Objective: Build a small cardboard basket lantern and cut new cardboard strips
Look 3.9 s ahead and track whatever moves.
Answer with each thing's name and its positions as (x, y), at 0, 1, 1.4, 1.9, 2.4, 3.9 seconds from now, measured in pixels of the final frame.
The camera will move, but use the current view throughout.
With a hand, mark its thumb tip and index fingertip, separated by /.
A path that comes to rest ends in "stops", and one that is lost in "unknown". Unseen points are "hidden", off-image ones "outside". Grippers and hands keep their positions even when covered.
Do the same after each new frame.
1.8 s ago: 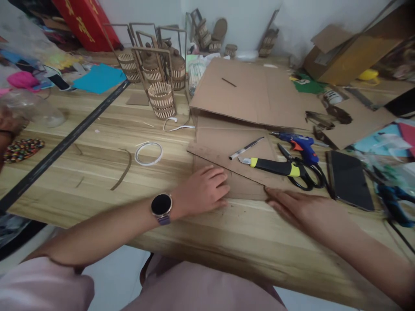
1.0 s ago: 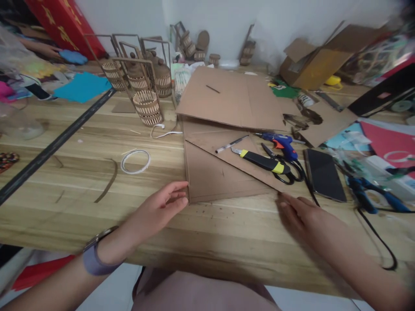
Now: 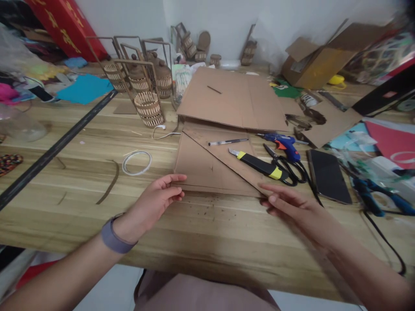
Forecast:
yellow and black utility knife: (259, 165) (259, 165) (259, 165) (259, 165) (259, 165) (215, 199)
left hand: (184, 190)/(186, 178) (181, 198)/(187, 183) (183, 194)/(186, 183) (181, 195)/(183, 181) (180, 196)/(182, 181) (178, 197)/(184, 183)
right hand: (267, 196)/(259, 188) (263, 183)/(259, 181) (259, 196)/(251, 182) (261, 197)/(251, 183) (261, 204)/(250, 189) (224, 200)/(225, 199)

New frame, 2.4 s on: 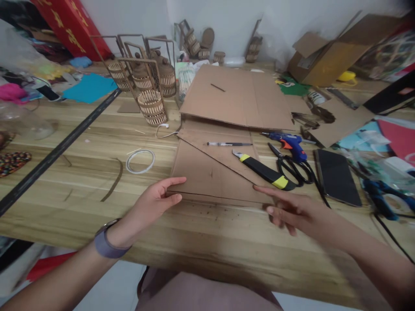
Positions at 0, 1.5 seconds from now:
yellow and black utility knife: (265, 171) (223, 199)
right hand: (265, 205)/(253, 189) (228, 200)/(229, 198)

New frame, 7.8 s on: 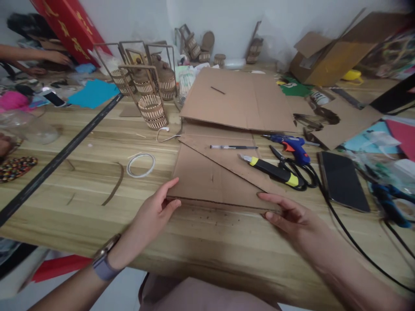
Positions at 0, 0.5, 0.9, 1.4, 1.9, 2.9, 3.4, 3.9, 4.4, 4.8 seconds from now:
yellow and black utility knife: (274, 171) (274, 171) (274, 171) (279, 157) (281, 165) (274, 172) (283, 170) (339, 225) (325, 238) (319, 232)
left hand: (178, 198)/(178, 181) (167, 198)/(181, 191) (164, 209)/(187, 199) (185, 208)/(190, 199) (191, 207)/(187, 203) (198, 205)/(189, 205) (198, 205)/(189, 205) (195, 204)/(187, 207) (206, 217)/(219, 184) (211, 210)/(224, 198)
right hand: (265, 210)/(258, 195) (282, 211)/(262, 196) (268, 204)/(263, 192) (279, 169)/(274, 157) (281, 169)/(273, 170) (276, 174)/(268, 181) (286, 168)/(277, 179) (325, 219)/(315, 196) (320, 243)/(307, 221) (312, 237)/(298, 216)

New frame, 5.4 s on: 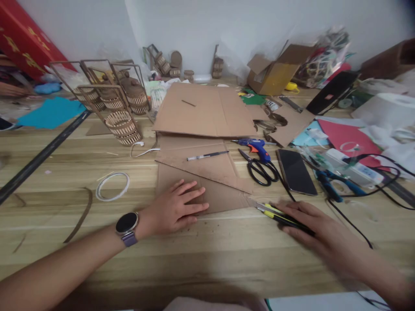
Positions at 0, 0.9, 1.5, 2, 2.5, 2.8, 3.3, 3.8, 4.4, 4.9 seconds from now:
yellow and black utility knife: (286, 219) (288, 220) (276, 210) (277, 213) (271, 214) (271, 217) (261, 221) (252, 224) (251, 226) (247, 225)
left hand: (196, 219)/(208, 206) (196, 216)/(210, 209) (209, 211)/(224, 202) (212, 212)/(224, 202) (213, 210)/(225, 200) (213, 209)/(225, 198) (216, 205)/(222, 191) (216, 201)/(222, 191) (203, 195)/(213, 188) (203, 193)/(213, 188)
right hand: (284, 225)/(271, 207) (287, 225)/(272, 207) (275, 213)/(262, 198) (277, 219)/(264, 202) (269, 216)/(260, 199) (268, 219)/(258, 200) (260, 224)/(252, 206) (253, 228)/(246, 208) (251, 229)/(245, 209) (247, 229)/(241, 209)

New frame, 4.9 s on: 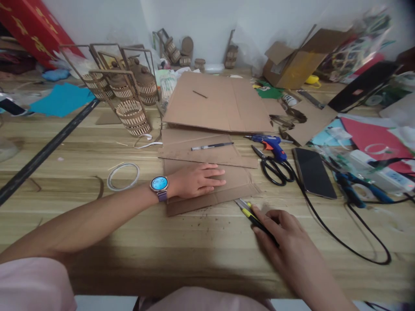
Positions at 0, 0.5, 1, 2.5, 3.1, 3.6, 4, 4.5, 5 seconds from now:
yellow and black utility knife: (259, 225) (255, 229) (242, 228) (202, 230) (200, 228) (206, 241) (218, 243) stops
narrow straight cardboard strip: hidden hidden hidden hidden hidden (215, 200) (220, 198) (221, 198) (262, 180)
left hand: (214, 190)/(224, 185) (215, 190)/(224, 184) (215, 189)/(224, 184) (213, 185)/(224, 181) (212, 186)/(224, 182) (216, 208)/(224, 185) (215, 206)/(220, 187) (218, 201)/(222, 189) (228, 207)/(226, 208)
right hand: (260, 229)/(253, 208) (252, 233)/(246, 211) (244, 234)/(237, 212) (210, 236)/(197, 219) (208, 233)/(194, 220) (217, 250)/(203, 230) (243, 214)/(234, 212) (236, 203)/(234, 204) (259, 189)/(257, 194)

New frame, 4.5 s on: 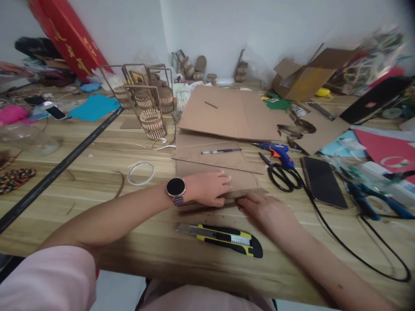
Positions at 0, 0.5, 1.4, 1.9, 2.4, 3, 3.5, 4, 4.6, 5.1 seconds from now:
yellow and black utility knife: (224, 238) (224, 238) (217, 240) (233, 189) (234, 199) (239, 196) (239, 197) (239, 199) (243, 194) (238, 201)
narrow straight cardboard strip: (227, 200) (266, 180) (212, 152) (209, 160) (212, 160) (216, 163) (217, 165) (218, 166) stops
left hand: (225, 201)/(229, 191) (234, 204)/(232, 207) (209, 176)/(209, 181) (216, 187)/(213, 186) (217, 193)/(216, 185) (219, 196)/(221, 189) (219, 196)/(221, 189) (220, 197)/(222, 193) (219, 195)/(223, 196) (219, 194)/(221, 193)
right hand: (242, 204)/(240, 206) (262, 186)/(261, 193) (234, 244)/(223, 237) (228, 200)/(231, 183) (229, 202)/(224, 187) (232, 201)/(228, 186) (234, 200)/(229, 186) (233, 202)/(227, 188) (236, 199)/(230, 185) (232, 205)/(225, 190)

